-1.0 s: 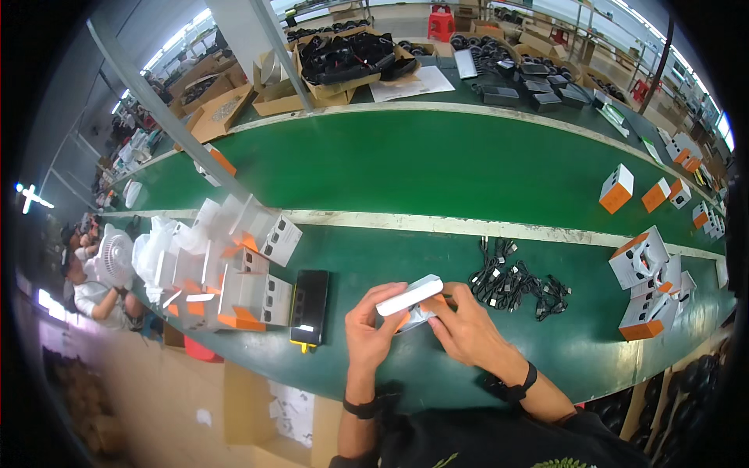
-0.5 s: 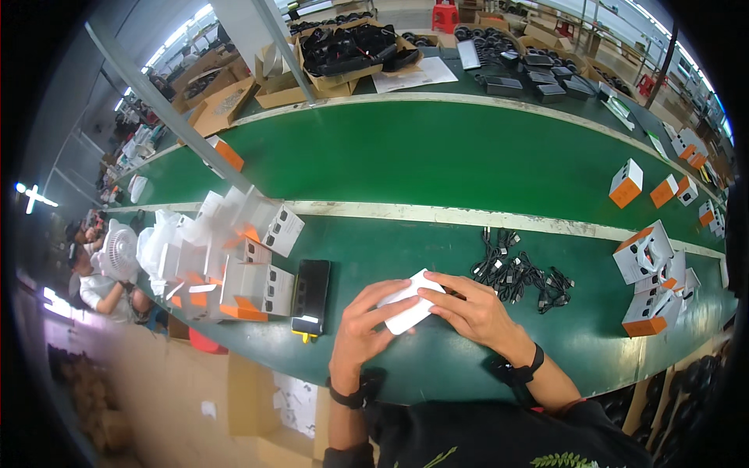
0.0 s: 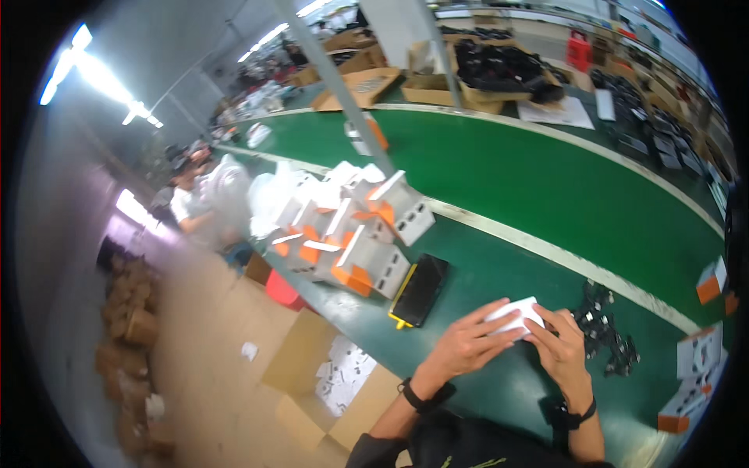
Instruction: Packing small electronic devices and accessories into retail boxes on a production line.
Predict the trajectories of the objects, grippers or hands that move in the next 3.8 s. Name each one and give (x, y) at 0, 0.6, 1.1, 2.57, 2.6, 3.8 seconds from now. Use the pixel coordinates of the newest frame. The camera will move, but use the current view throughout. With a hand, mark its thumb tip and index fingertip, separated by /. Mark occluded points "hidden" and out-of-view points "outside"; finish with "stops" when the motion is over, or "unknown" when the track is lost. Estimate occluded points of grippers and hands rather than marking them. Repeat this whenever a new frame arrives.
white and orange retail box: (516, 319) (515, 321) (515, 315) (700, 246) stops
white and orange retail box: (700, 355) (700, 355) (700, 355) (700, 355) (700, 355) (489, 329)
left hand: (508, 339)/(521, 324) (504, 350)/(518, 329) (488, 332)/(495, 311) (508, 371)/(522, 353) (510, 372)/(525, 354) (489, 353)/(475, 309)
right hand: (527, 342)/(527, 323) (524, 348)/(528, 323) (509, 343)/(506, 312) unknown

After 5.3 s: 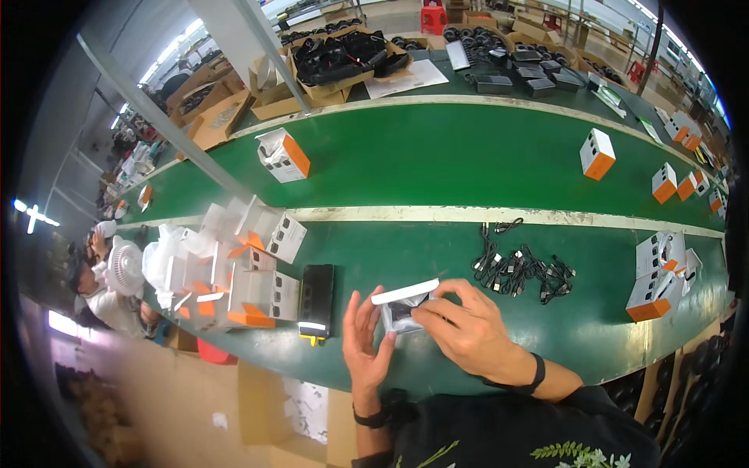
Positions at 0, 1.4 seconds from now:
left hand: (400, 335)/(357, 292) (416, 333)/(418, 313)
right hand: (432, 332)/(423, 318) (446, 318)/(450, 297)

